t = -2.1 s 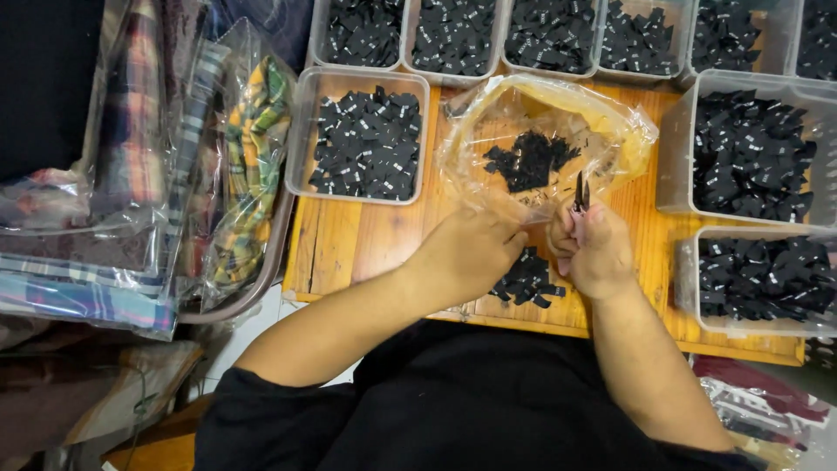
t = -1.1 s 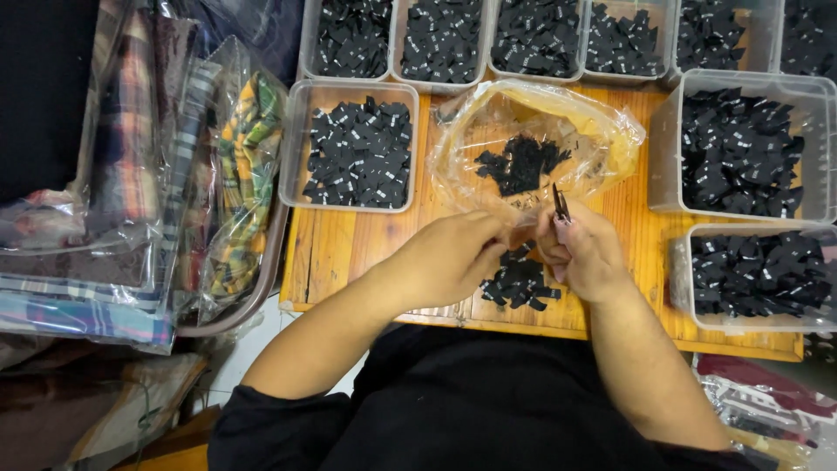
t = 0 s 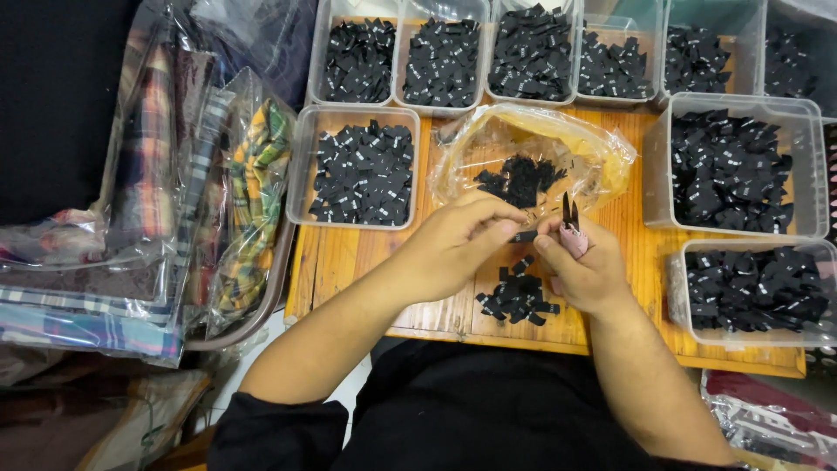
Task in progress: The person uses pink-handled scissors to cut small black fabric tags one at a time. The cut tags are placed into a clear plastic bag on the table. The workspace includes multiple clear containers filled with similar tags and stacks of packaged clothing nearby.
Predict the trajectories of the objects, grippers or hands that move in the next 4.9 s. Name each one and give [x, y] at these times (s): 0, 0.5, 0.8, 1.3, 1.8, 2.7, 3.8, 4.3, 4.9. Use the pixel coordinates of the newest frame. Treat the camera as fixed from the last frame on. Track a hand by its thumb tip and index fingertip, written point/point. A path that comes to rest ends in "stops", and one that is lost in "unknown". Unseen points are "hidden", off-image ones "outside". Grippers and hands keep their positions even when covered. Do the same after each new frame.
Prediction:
pink-handled scissors: [572, 229] [573, 227] [545, 231] [536, 229] [534, 228] [533, 225] [529, 224] [527, 224] [544, 218]
small black fabric tag: [526, 237] [537, 222] [528, 206] [525, 207] stops
left hand: [512, 223]/[525, 218] [528, 225]/[534, 218] [524, 207]/[528, 203] [522, 208]/[525, 202] [521, 211]/[527, 208] [522, 208]/[526, 208] [521, 207]/[524, 208] [518, 207]/[523, 207] [512, 203]/[517, 203]
right hand: [540, 239]/[537, 238] [560, 232]/[544, 229] [555, 229]/[531, 254] [539, 233]/[523, 250] [542, 229]/[522, 252] [541, 228]/[530, 255] [538, 227]/[527, 252] [535, 225]/[529, 253] [555, 216]/[540, 260]

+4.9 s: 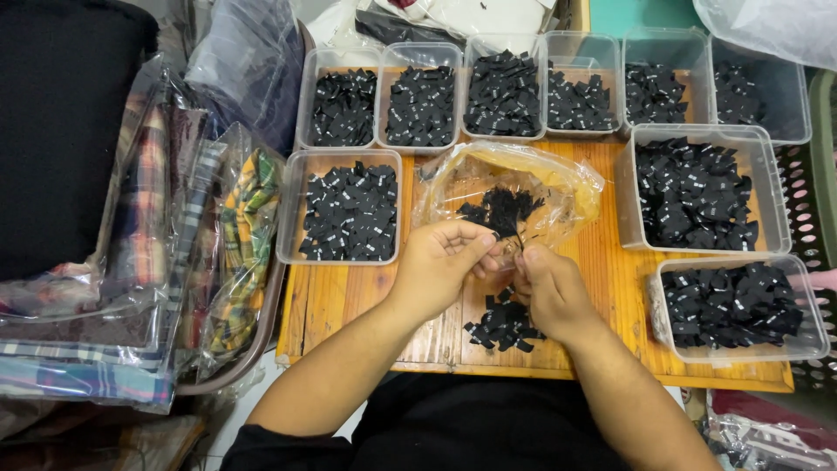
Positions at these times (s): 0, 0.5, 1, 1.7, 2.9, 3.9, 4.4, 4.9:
pink-handled scissors: [523, 249] [528, 252] [529, 251] [563, 240] [560, 241] [590, 240] outside [795, 97]
small black fabric tag: [500, 235] [487, 231] [487, 227] [499, 238] [511, 246] [532, 251] hidden hidden
left hand: [490, 237]/[495, 236] [468, 227]/[495, 224] [467, 225]/[493, 217] [487, 252]/[504, 230] [498, 260]/[507, 242] [490, 244]/[497, 244] [469, 230]/[477, 252] [495, 236]/[502, 247]
right hand: [532, 246]/[523, 288] [538, 249]/[522, 285] [537, 247]/[520, 282] [523, 238]/[520, 222] [524, 241]/[522, 244] [554, 248]/[552, 246] [814, 110]/[805, 125] [780, 106]/[777, 114]

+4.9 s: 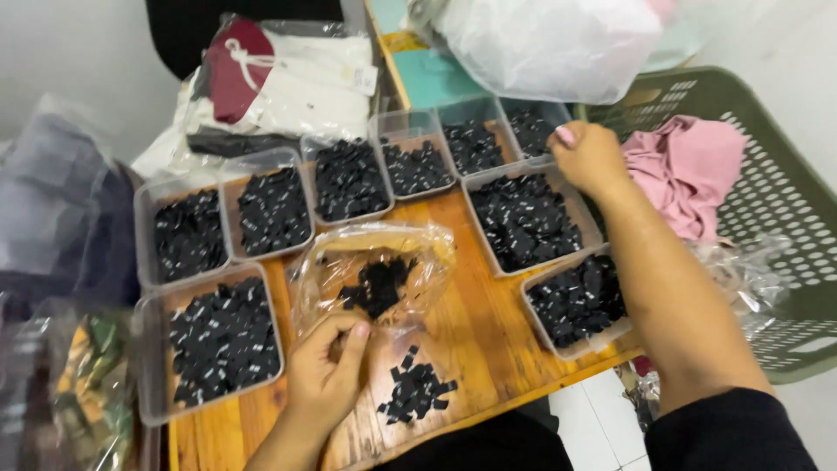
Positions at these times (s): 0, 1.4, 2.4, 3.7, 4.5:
pink-handled scissors: [562, 132] [413, 351] [433, 305] [412, 324] [405, 329]
left hand: [362, 327]/[375, 333] [342, 320]/[348, 313] [380, 333]/[373, 316] [377, 324]/[381, 316] [378, 326]/[382, 319]
right hand: [556, 141]/[558, 146] [413, 365]/[412, 347] [403, 322]/[399, 309] [409, 328]/[407, 336] [402, 331]/[403, 344]

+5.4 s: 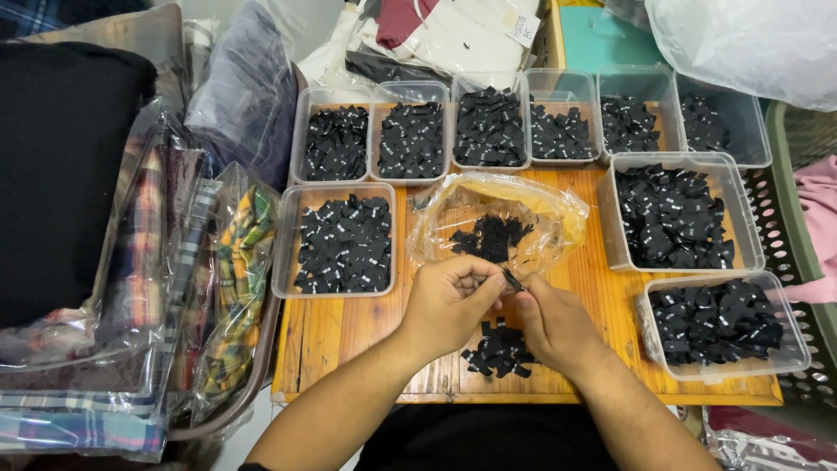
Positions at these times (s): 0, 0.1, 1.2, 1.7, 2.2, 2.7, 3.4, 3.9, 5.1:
pink-handled scissors: [519, 289] [519, 290] [534, 279] [534, 279] [533, 282] [533, 283] [525, 280] [517, 283] [517, 283]
small black fabric tag: [505, 275] [505, 275] [497, 255] [497, 259] [493, 257] [489, 259] [497, 260] [502, 266] [503, 270]
left hand: [501, 278]/[508, 277] [500, 278]/[507, 277] [489, 264]/[495, 249] [491, 261]/[491, 250] [488, 260]/[486, 248] [488, 260]/[479, 252] [493, 262]/[496, 248] [498, 269]/[498, 260] [501, 273]/[501, 271]
right hand: [516, 291]/[509, 301] [515, 291]/[509, 301] [543, 282]/[528, 306] [543, 282]/[529, 306] [541, 284]/[527, 309] [543, 279]/[528, 306] [531, 284]/[515, 302] [522, 286]/[507, 299] [519, 288]/[510, 303]

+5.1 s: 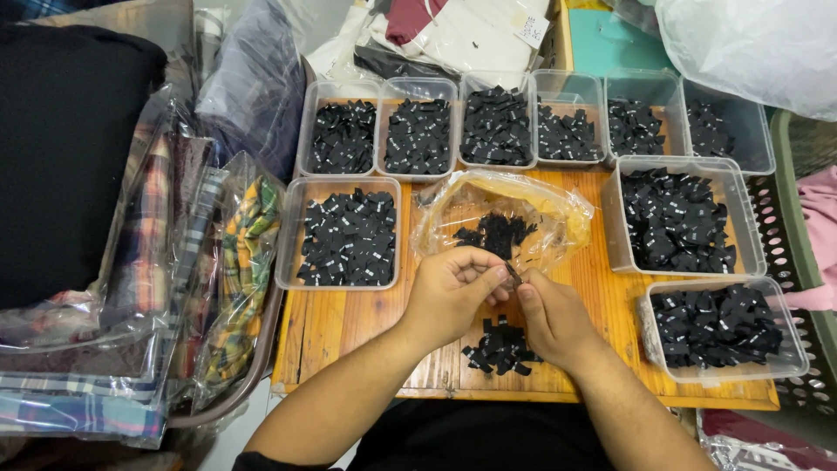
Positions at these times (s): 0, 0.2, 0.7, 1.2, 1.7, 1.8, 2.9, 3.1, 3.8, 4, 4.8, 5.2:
pink-handled scissors: [519, 281] [518, 282] [518, 279] [522, 278] [543, 270] [551, 273] [573, 297] [572, 296] [575, 296] [577, 297] [579, 288] [574, 287]
left hand: [505, 269]/[505, 268] [504, 268]/[504, 267] [499, 265]/[503, 263] [499, 267]/[502, 266] [485, 254]/[504, 253] [486, 258]/[507, 254] [550, 130]/[573, 132] [548, 135]/[569, 143] [553, 157]/[560, 169] [556, 145]/[569, 155] [492, 330]/[503, 322] [481, 333]/[483, 324]
right hand: [522, 286]/[512, 301] [521, 286]/[514, 302] [522, 284]/[516, 302] [528, 281]/[517, 303] [553, 271]/[535, 298] [563, 273]/[544, 298] [581, 305]/[565, 328] [579, 306]/[564, 327] [581, 304]/[565, 326] [584, 303]/[567, 324] [589, 288]/[565, 305] [584, 289]/[562, 306]

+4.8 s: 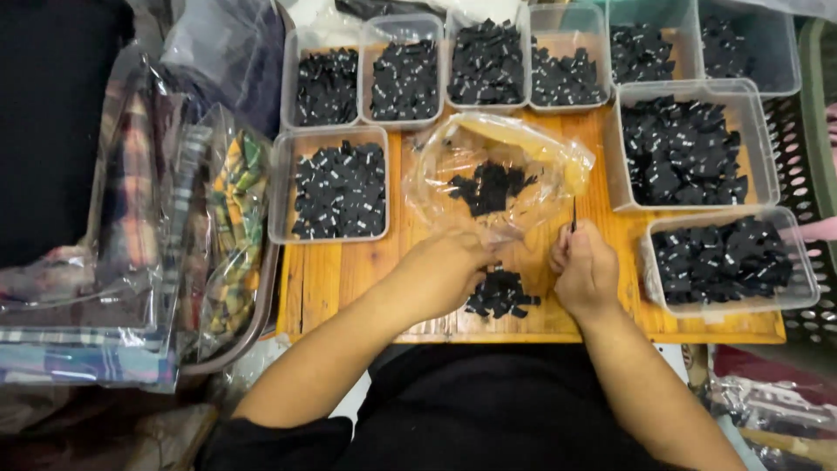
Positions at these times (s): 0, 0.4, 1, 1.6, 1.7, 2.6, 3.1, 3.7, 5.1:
pink-handled scissors: [574, 229] [569, 228] [560, 231] [555, 233] [556, 236] [543, 235] [530, 240] [525, 239] [513, 235]
small black fabric tag: hidden hidden hidden [511, 252] [511, 251] [500, 223] [513, 224] [506, 219] [498, 215]
left hand: [481, 273]/[494, 266] [475, 279]/[477, 271] [476, 271]/[482, 266] [505, 252]/[510, 259] [502, 250]/[510, 257] [497, 221]/[510, 204] [515, 223]/[519, 217] [509, 218]/[513, 217] [499, 217]/[502, 216]
right hand: [585, 228]/[561, 248] [579, 228]/[558, 249] [561, 232]/[545, 252] [528, 252]/[520, 250] [523, 255]/[518, 256] [551, 234]/[520, 257] [536, 246]/[520, 265] [533, 240]/[513, 256] [518, 234]/[503, 251]

